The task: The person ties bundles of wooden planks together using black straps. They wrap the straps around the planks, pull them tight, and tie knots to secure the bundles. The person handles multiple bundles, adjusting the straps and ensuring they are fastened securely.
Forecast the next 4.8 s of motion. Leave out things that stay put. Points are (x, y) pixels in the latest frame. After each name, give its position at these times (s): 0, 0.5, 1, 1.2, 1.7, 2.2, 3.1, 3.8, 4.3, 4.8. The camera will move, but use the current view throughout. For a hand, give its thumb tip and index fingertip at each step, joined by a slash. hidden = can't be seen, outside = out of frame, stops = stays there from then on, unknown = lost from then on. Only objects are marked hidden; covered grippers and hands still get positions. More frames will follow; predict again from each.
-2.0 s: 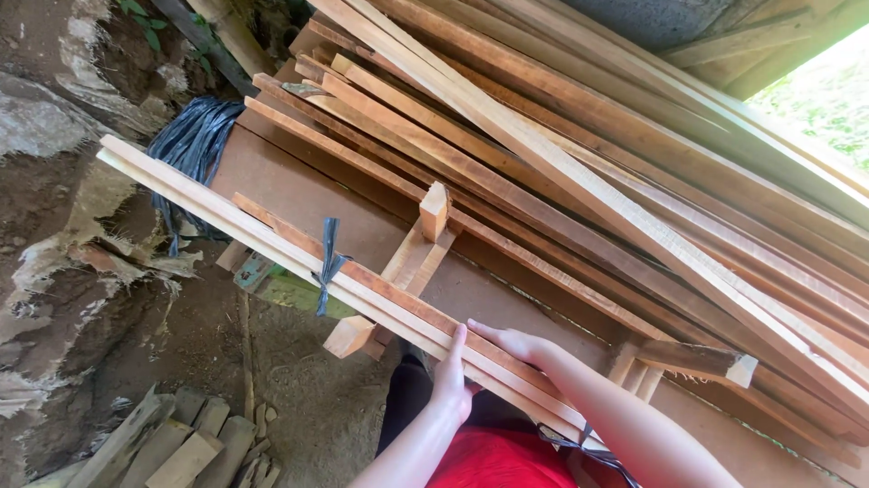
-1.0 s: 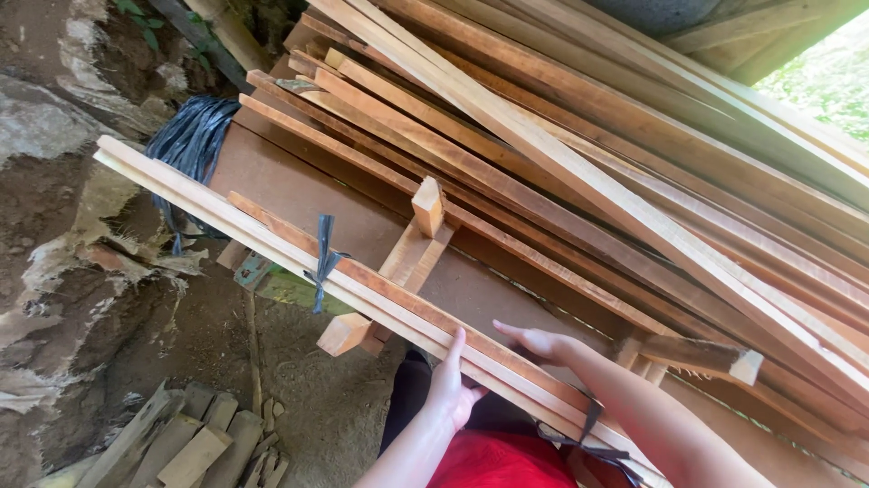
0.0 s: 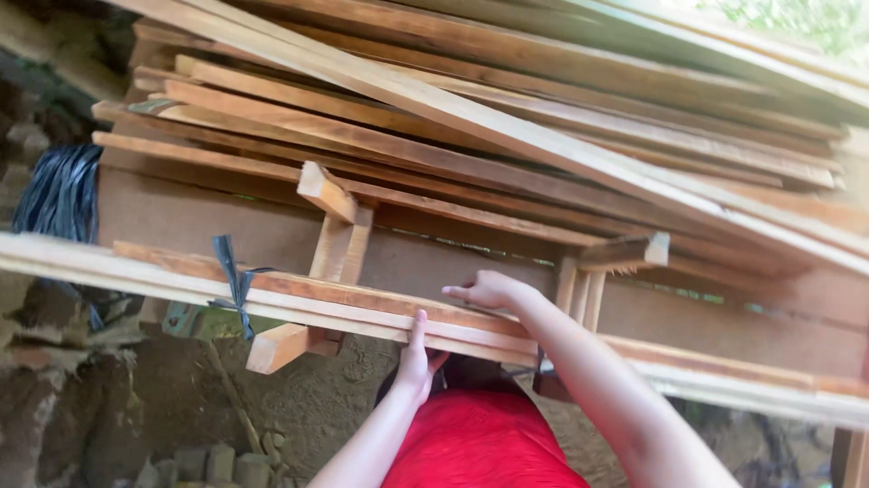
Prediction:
strapped bundle of wooden planks: (401, 317) (401, 317) (410, 329) (421, 333) (427, 337) (407, 325) (404, 324) (403, 294) (399, 282) (408, 279)
left hand: (421, 320)/(430, 318) (435, 331)/(438, 325) (486, 346)/(500, 328) (491, 358)/(499, 338) (498, 364)/(496, 351) (482, 354)/(480, 346) (412, 329)/(423, 336) (393, 318)/(408, 317) (391, 286)/(404, 289) (388, 289)/(395, 302)
right hand: (446, 296)/(469, 309) (498, 288)/(513, 277) (508, 320)/(503, 318) (512, 324)/(507, 332) (521, 322)/(516, 326) (490, 299)/(495, 290) (447, 300)/(468, 314) (440, 268)/(473, 284) (428, 258)/(463, 253) (509, 344)/(496, 349)

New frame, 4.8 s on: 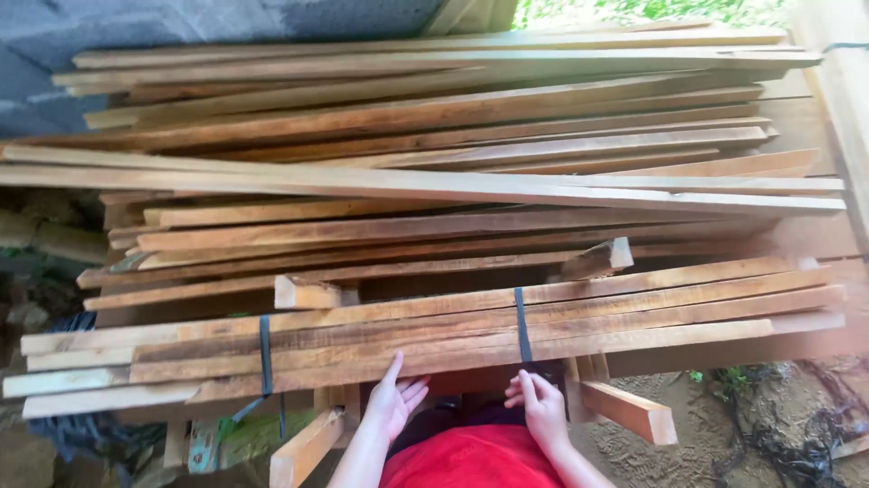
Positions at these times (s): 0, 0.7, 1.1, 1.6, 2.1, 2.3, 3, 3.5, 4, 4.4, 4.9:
strapped bundle of wooden planks: (411, 340) (420, 350) (436, 339) (424, 338) (420, 343) (428, 338) (423, 342) (412, 348) (414, 330) stops
left hand: (394, 357)/(406, 366) (546, 300)/(528, 302) (559, 295)/(527, 302) (521, 292)/(496, 294) (488, 301)/(474, 279) (481, 367)/(454, 314) (451, 379)/(446, 320) (442, 381)/(441, 325) (417, 382)/(403, 364) (286, 366)/(288, 344) (249, 352)/(259, 356)
right hand: (524, 376)/(514, 384) (595, 348)/(560, 337) (605, 345)/(565, 334) (604, 343)/(576, 345) (557, 343)/(543, 355) (492, 351)/(486, 353) (433, 302)/(467, 308) (419, 309)/(452, 319) (380, 343)/(367, 337) (270, 342)/(285, 291) (261, 337)/(303, 297)

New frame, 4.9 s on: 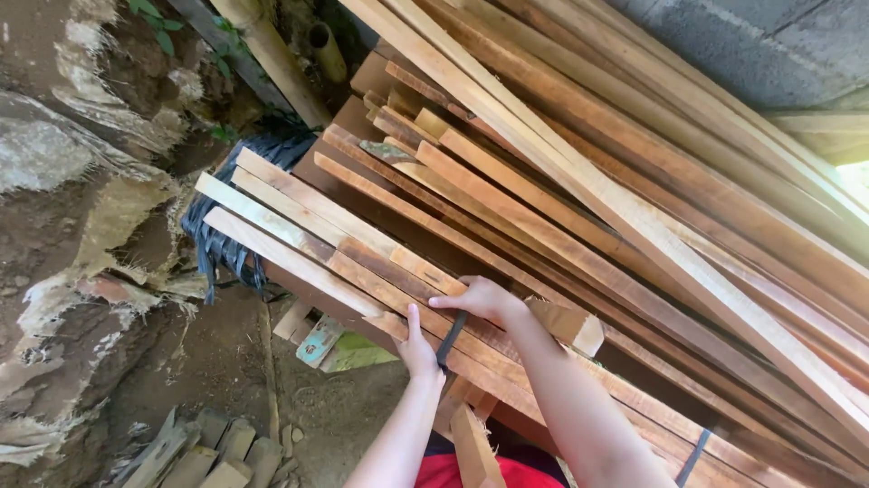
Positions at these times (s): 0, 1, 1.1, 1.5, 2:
strapped bundle of wooden planks: (573, 401) (564, 402) (571, 403) (545, 393) (533, 389)
left hand: (410, 306)/(399, 304) (414, 421)/(406, 411) (424, 423)/(418, 415) (527, 425)/(529, 423) (515, 427)/(508, 421)
right hand: (433, 304)/(465, 278) (640, 411)/(659, 396) (634, 408)/(654, 395) (610, 393)/(624, 398) (606, 432)/(624, 412)

